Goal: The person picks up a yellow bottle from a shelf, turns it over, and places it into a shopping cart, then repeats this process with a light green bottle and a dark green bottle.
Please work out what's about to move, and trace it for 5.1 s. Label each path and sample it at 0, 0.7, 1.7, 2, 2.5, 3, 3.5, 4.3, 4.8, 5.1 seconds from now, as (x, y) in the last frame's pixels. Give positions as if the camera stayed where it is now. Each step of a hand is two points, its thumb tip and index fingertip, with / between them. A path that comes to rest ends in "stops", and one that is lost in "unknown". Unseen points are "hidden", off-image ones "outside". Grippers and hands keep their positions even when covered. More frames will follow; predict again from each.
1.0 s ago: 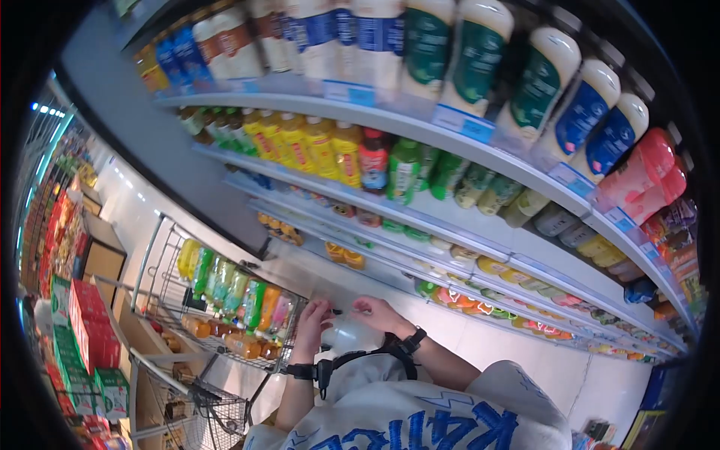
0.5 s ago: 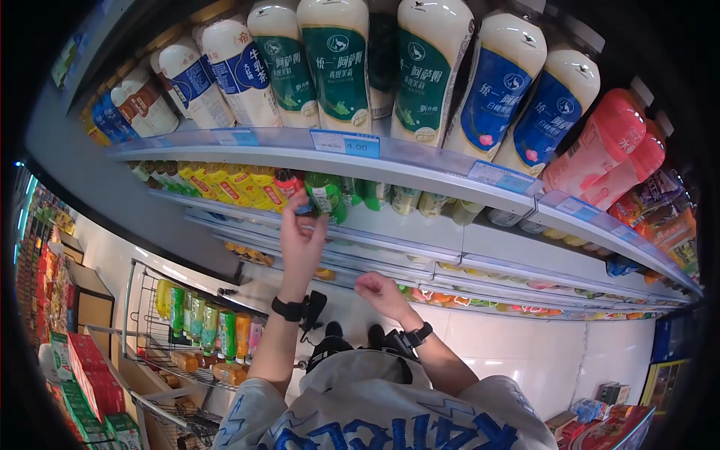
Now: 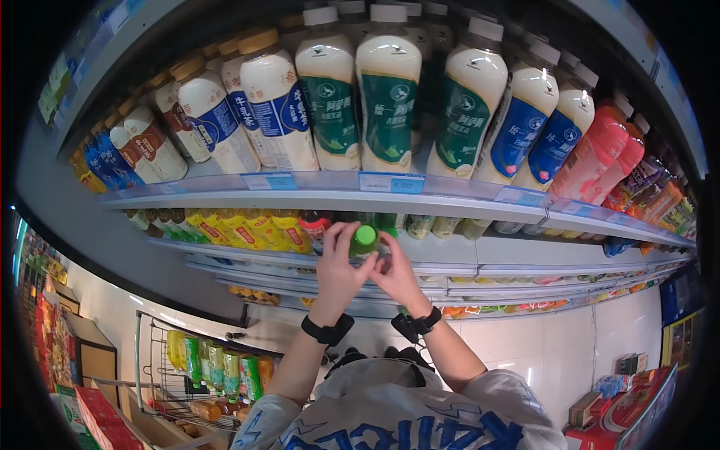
bright green lime drink bottle: (363, 241) (326, 275) (346, 282) (340, 275) (347, 270) (343, 281) (338, 274) (337, 277) (336, 276) (368, 297)
left hand: (374, 254)/(356, 225) (318, 298)/(300, 249) (300, 280)/(336, 263) (299, 273)/(327, 259) (305, 272)/(326, 258) (301, 279)/(327, 263) (289, 278)/(315, 257) (305, 279)/(316, 261) (305, 272)/(320, 256) (346, 301)/(346, 265)
right hand: (366, 267)/(376, 240) (379, 282)/(374, 265) (407, 303)/(381, 286) (380, 307)/(381, 275) (393, 306)/(379, 278) (406, 297)/(373, 290) (398, 298)/(374, 278) (385, 301)/(372, 276) (367, 327)/(360, 288) (351, 338)/(348, 298)

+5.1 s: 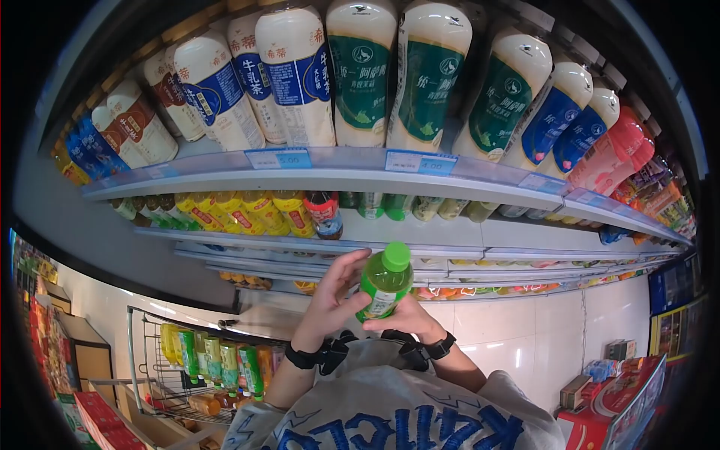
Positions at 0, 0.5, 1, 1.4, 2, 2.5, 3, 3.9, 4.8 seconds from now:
bright green lime drink bottle: (384, 285) (386, 274) (403, 282) (419, 252) (392, 301) (281, 405) (230, 449) (184, 366) (187, 369)
left hand: (367, 292)/(364, 252) (371, 277)/(376, 245) (357, 245)/(370, 233) (370, 262)/(390, 271) (344, 297)/(340, 284) (242, 396)/(246, 384) (224, 448)/(226, 441) (196, 385)/(202, 385) (234, 407)/(238, 405)
right hand: (367, 328)/(362, 285) (380, 327)/(371, 297) (464, 344)/(415, 260) (479, 304)/(427, 239) (424, 314)/(397, 284) (329, 392)/(307, 375) (245, 420)/(246, 419) (183, 346)/(191, 339) (249, 372)/(249, 364)

